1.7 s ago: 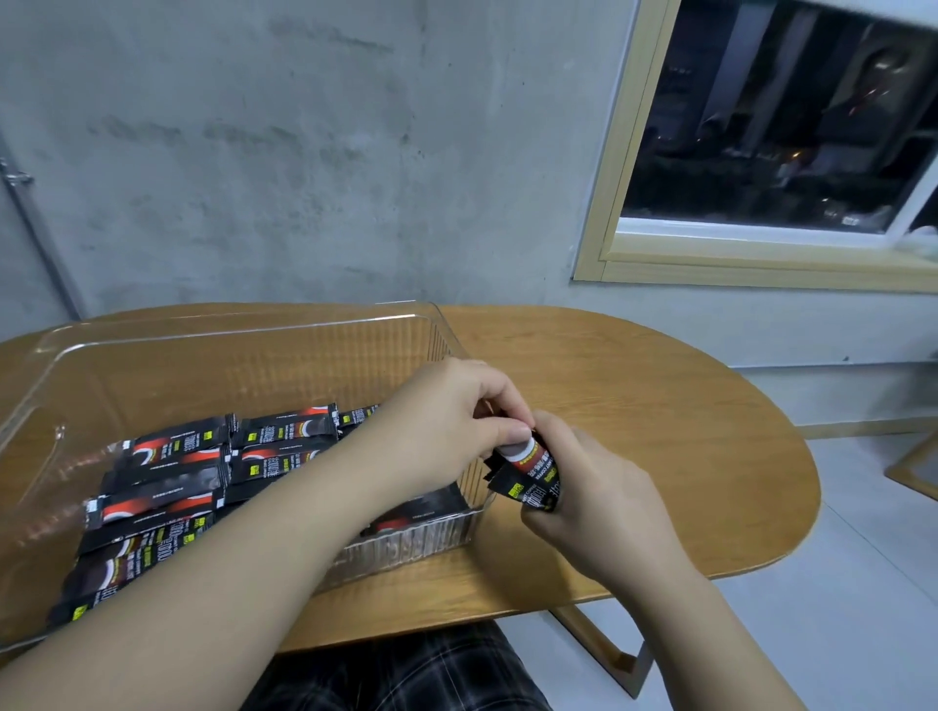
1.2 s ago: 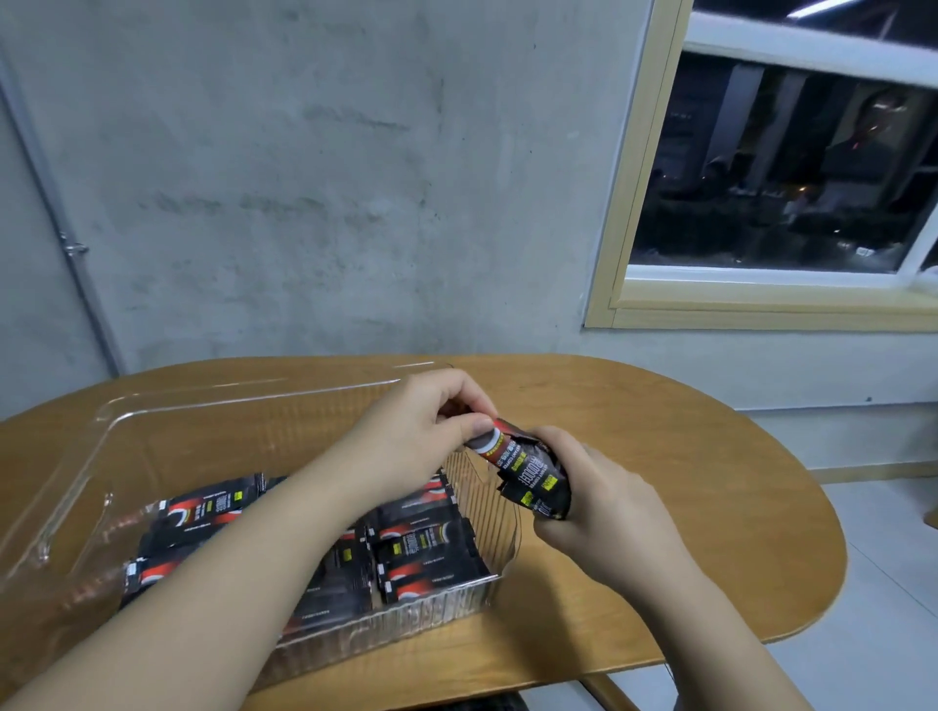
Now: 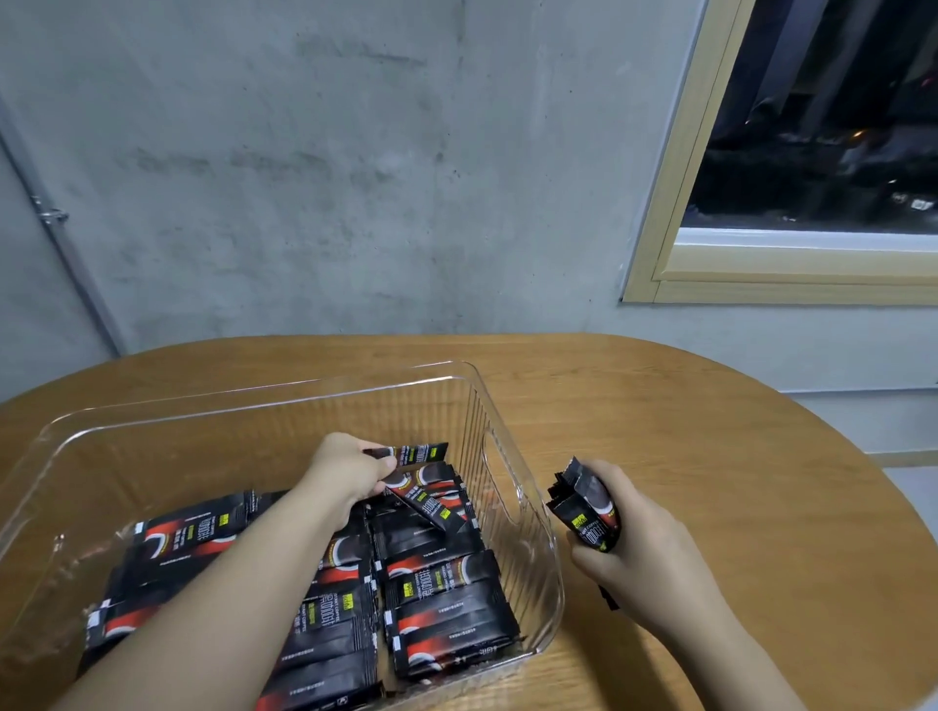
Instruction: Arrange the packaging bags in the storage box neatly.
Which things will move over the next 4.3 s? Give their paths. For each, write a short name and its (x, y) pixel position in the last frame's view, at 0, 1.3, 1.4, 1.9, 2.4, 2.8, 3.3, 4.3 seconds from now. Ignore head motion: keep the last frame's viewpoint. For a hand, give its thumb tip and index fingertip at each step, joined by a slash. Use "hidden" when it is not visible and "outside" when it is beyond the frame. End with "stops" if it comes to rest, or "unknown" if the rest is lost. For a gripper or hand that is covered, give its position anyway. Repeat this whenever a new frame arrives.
bundle of black coffee sachets: (585, 509) (596, 509) (597, 510) (597, 508) (584, 515) (604, 518) (629, 518) (605, 531)
left hand: (390, 461)/(389, 455) (415, 484)/(416, 460) (419, 492)/(422, 457) (405, 487)/(421, 465) (385, 480)/(417, 458) (357, 520)/(360, 489) (371, 514)/(358, 484) (419, 513)/(423, 478)
right hand: (576, 551)/(567, 467) (553, 527)/(600, 472) (553, 527)/(600, 472) (554, 527)/(599, 474) (543, 550)/(577, 492) (565, 551)/(592, 511) (580, 549)/(617, 514) (554, 568)/(592, 518)

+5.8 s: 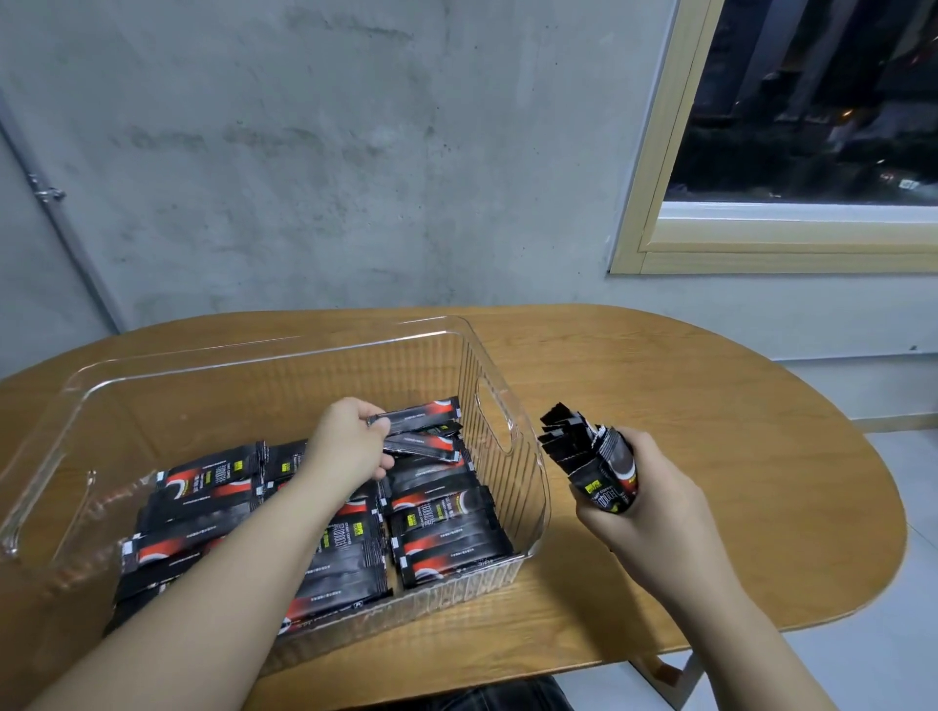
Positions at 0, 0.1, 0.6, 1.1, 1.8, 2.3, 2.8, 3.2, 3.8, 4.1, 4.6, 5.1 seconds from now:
bundle of black coffee sachets: (592, 459) (592, 460) (589, 463) (589, 466) (592, 465) (594, 471) (572, 498) (578, 486) (603, 484) stops
few black and red coffee sachets: hidden hidden hidden hidden hidden hidden (536, 467) (505, 441) (438, 480) (435, 481) (432, 463) (453, 527)
left hand: (381, 415)/(384, 415) (391, 416)/(394, 426) (375, 432)/(383, 447) (422, 456)/(430, 439) (439, 473)/(445, 447) (499, 400)/(506, 391) (553, 468)/(567, 461) (462, 411)/(472, 416) (389, 460)/(392, 474) (391, 464)/(392, 472) (385, 468)/(382, 467) (407, 524)/(407, 522)
right hand: (578, 507)/(588, 444) (577, 508)/(587, 446) (576, 512)/(584, 446) (574, 514)/(584, 449) (576, 510)/(586, 445) (579, 517)/(583, 448) (557, 542)/(551, 464) (559, 532)/(564, 466) (583, 527)/(587, 479) stops

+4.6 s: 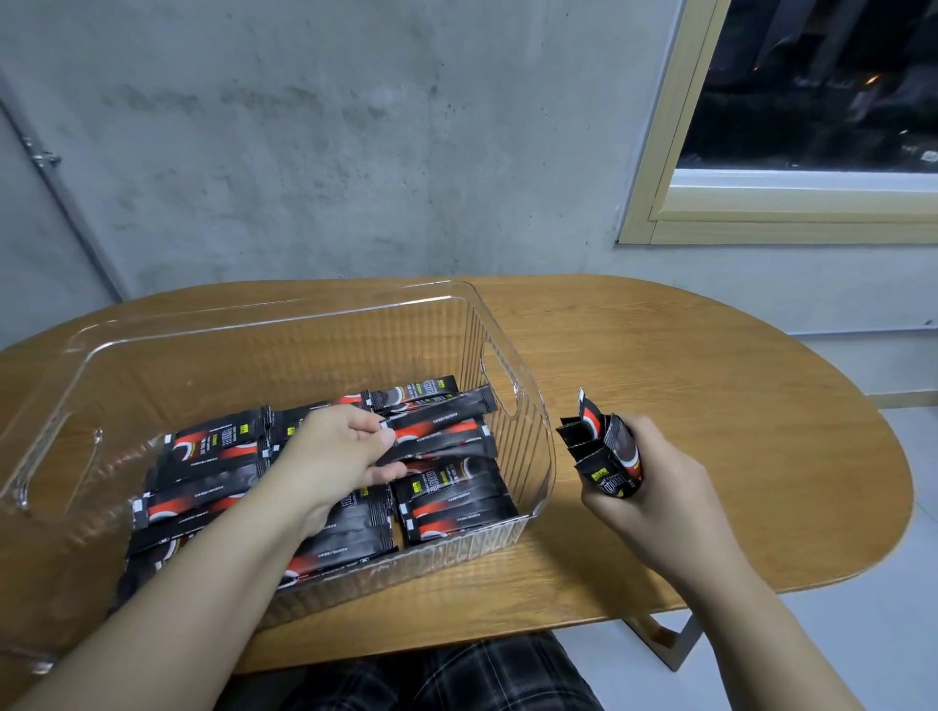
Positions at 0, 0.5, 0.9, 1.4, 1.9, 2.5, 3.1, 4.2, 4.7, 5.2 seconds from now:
bundle of black coffee sachets: (604, 449) (602, 448) (603, 448) (604, 448) (601, 448) (600, 449) (601, 458) (602, 461) (598, 463) (570, 490)
few black and red coffee sachets: (437, 427) (457, 489) (454, 471) (448, 464) (435, 447) (455, 466) (455, 466) (455, 466) (455, 466) hidden
black and red coffee sachet: hidden hidden hidden hidden hidden hidden (531, 403) (445, 442) (453, 451) (431, 454)
left hand: (390, 432)/(387, 430) (412, 486)/(411, 483) (403, 474)/(399, 474) (399, 455)/(398, 458) (387, 429)/(385, 425) (446, 469)/(453, 441) (495, 381)/(515, 355) (423, 449)/(436, 430) (430, 466)/(444, 452) (498, 537)/(494, 521)
right hand: (584, 492)/(590, 435) (582, 493)/(588, 437) (583, 490)/(589, 435) (584, 490)/(591, 434) (580, 490)/(587, 435) (583, 490)/(586, 435) (596, 498)/(594, 432) (595, 501)/(591, 440) (589, 503)/(586, 442) (533, 514)/(550, 468)

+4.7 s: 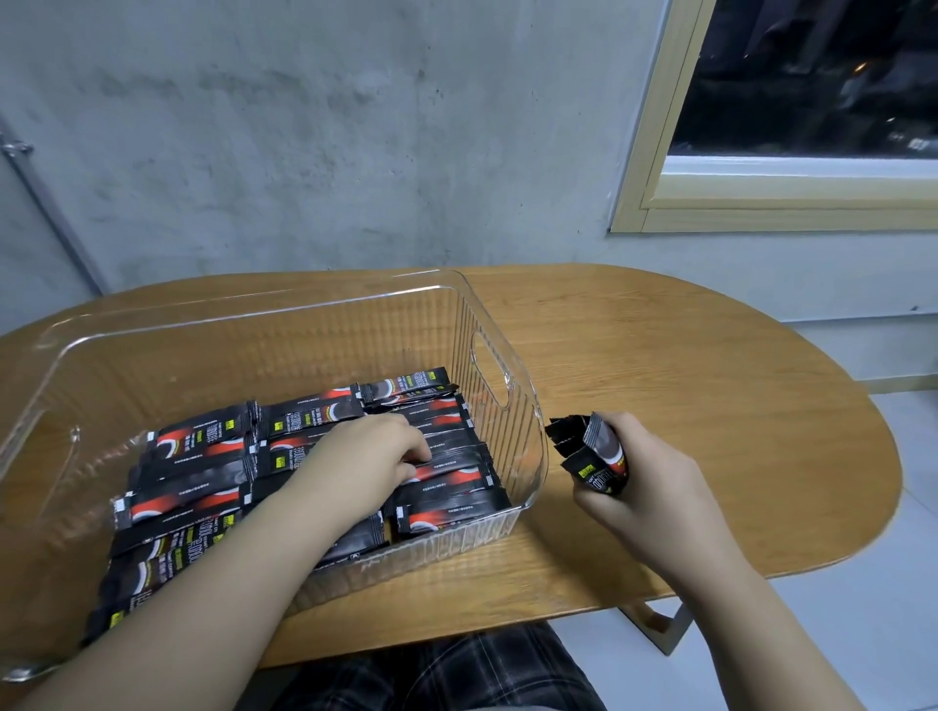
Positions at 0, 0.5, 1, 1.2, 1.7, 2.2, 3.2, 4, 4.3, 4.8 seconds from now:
bundle of black coffee sachets: (591, 452) (563, 480) (489, 479) (476, 470) (579, 435) (616, 443) (620, 455) (623, 458) (607, 439) (604, 431)
black and red coffee sachet: (444, 443) (421, 447) (421, 447) (421, 447) (421, 447) (421, 447) (421, 447) hidden hidden hidden
black coffee sachets with yellow label: hidden hidden (453, 506) (437, 492) (383, 376) (408, 375) (419, 407) (413, 394) (424, 390) (423, 380)
left hand: (421, 459)/(435, 444) (490, 529)/(487, 513) (458, 492)/(459, 476) (438, 458)/(427, 473) (359, 360)/(354, 341) (386, 358)/(374, 375) (399, 410)/(405, 416) (415, 453)/(407, 455) (420, 395)/(412, 375) (407, 384)/(406, 370)
right hand: (583, 492)/(579, 431) (526, 505)/(543, 458) (448, 493)/(460, 454) (435, 476)/(436, 447) (532, 434)/(541, 422) (571, 443)/(578, 435) (579, 457)/(585, 450) (584, 461)/(585, 453) (570, 445)/(577, 440) (568, 436)/(574, 428)

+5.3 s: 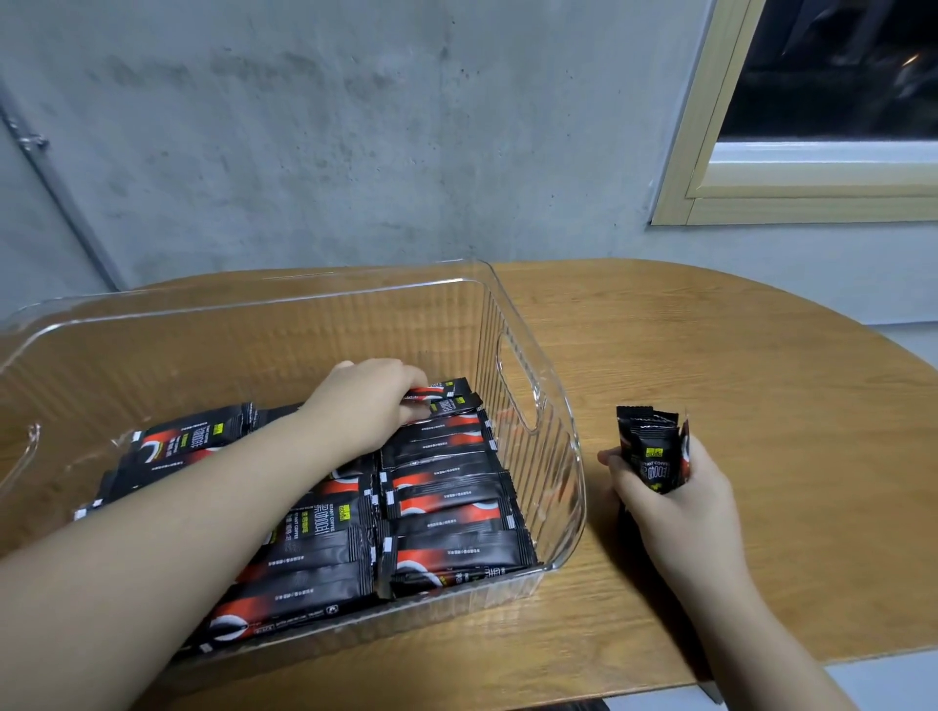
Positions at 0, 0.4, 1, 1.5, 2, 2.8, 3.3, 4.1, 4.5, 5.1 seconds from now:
left hand: (434, 403)/(425, 401) (438, 412)/(423, 401) (440, 417)/(430, 393) (436, 419)/(432, 397) (449, 428)/(433, 402) (430, 439)/(435, 419) (456, 388)/(444, 367) (425, 411)/(423, 407) (416, 402)/(411, 406) (432, 406)/(423, 404)

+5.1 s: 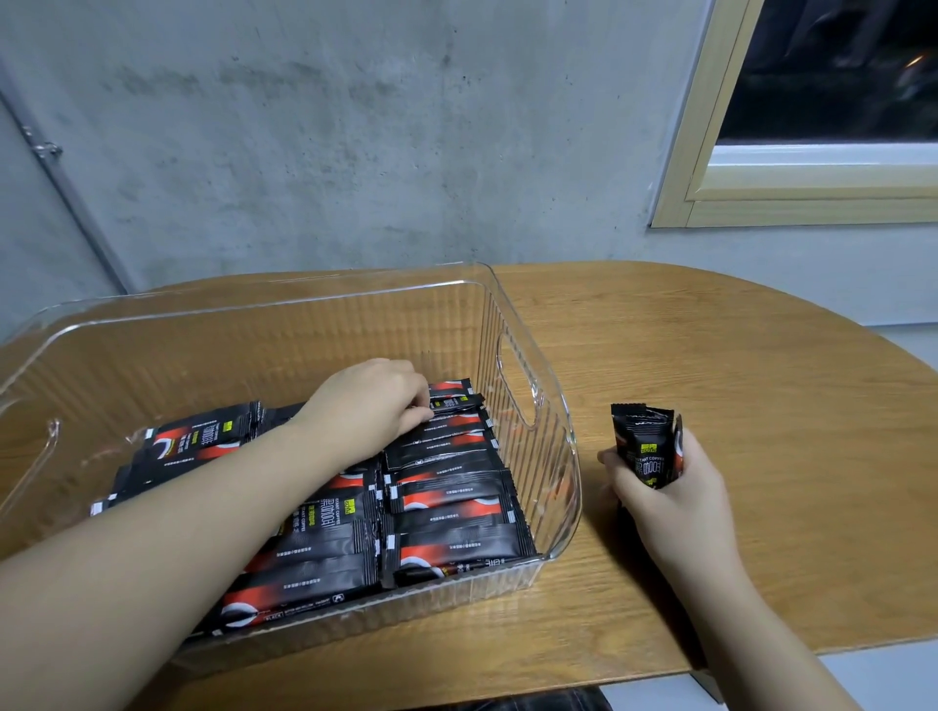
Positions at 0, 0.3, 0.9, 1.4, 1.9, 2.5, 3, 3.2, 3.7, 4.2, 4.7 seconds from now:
bundle of black coffee sachets: (646, 453) (647, 453) (648, 452) (647, 451) (647, 451) (645, 453) (646, 452) (645, 452) (647, 453) (647, 454) (624, 458)
black coffee sachets with yellow label: (450, 402) (451, 401) (447, 393) (413, 367) (441, 392) (452, 397) (450, 403) (453, 402) (458, 406) (461, 400) hidden
left hand: (435, 404)/(426, 402) (435, 399)/(427, 402) (421, 385)/(415, 393) (397, 382)/(383, 390) (426, 407)/(420, 394) (432, 396)/(437, 397) (437, 393)/(435, 394) (444, 401)/(447, 389) (452, 409)/(462, 392) (457, 402)/(450, 397) (573, 373)/(588, 357)
right hand: (604, 459)/(625, 451) (604, 457)/(625, 449) (604, 457)/(622, 448) (605, 458)/(624, 448) (604, 459)/(622, 448) (604, 460)/(623, 448) (604, 459)/(619, 447) (604, 459)/(621, 447) (604, 460)/(622, 449) (606, 461)/(625, 449) (566, 484)/(588, 467)

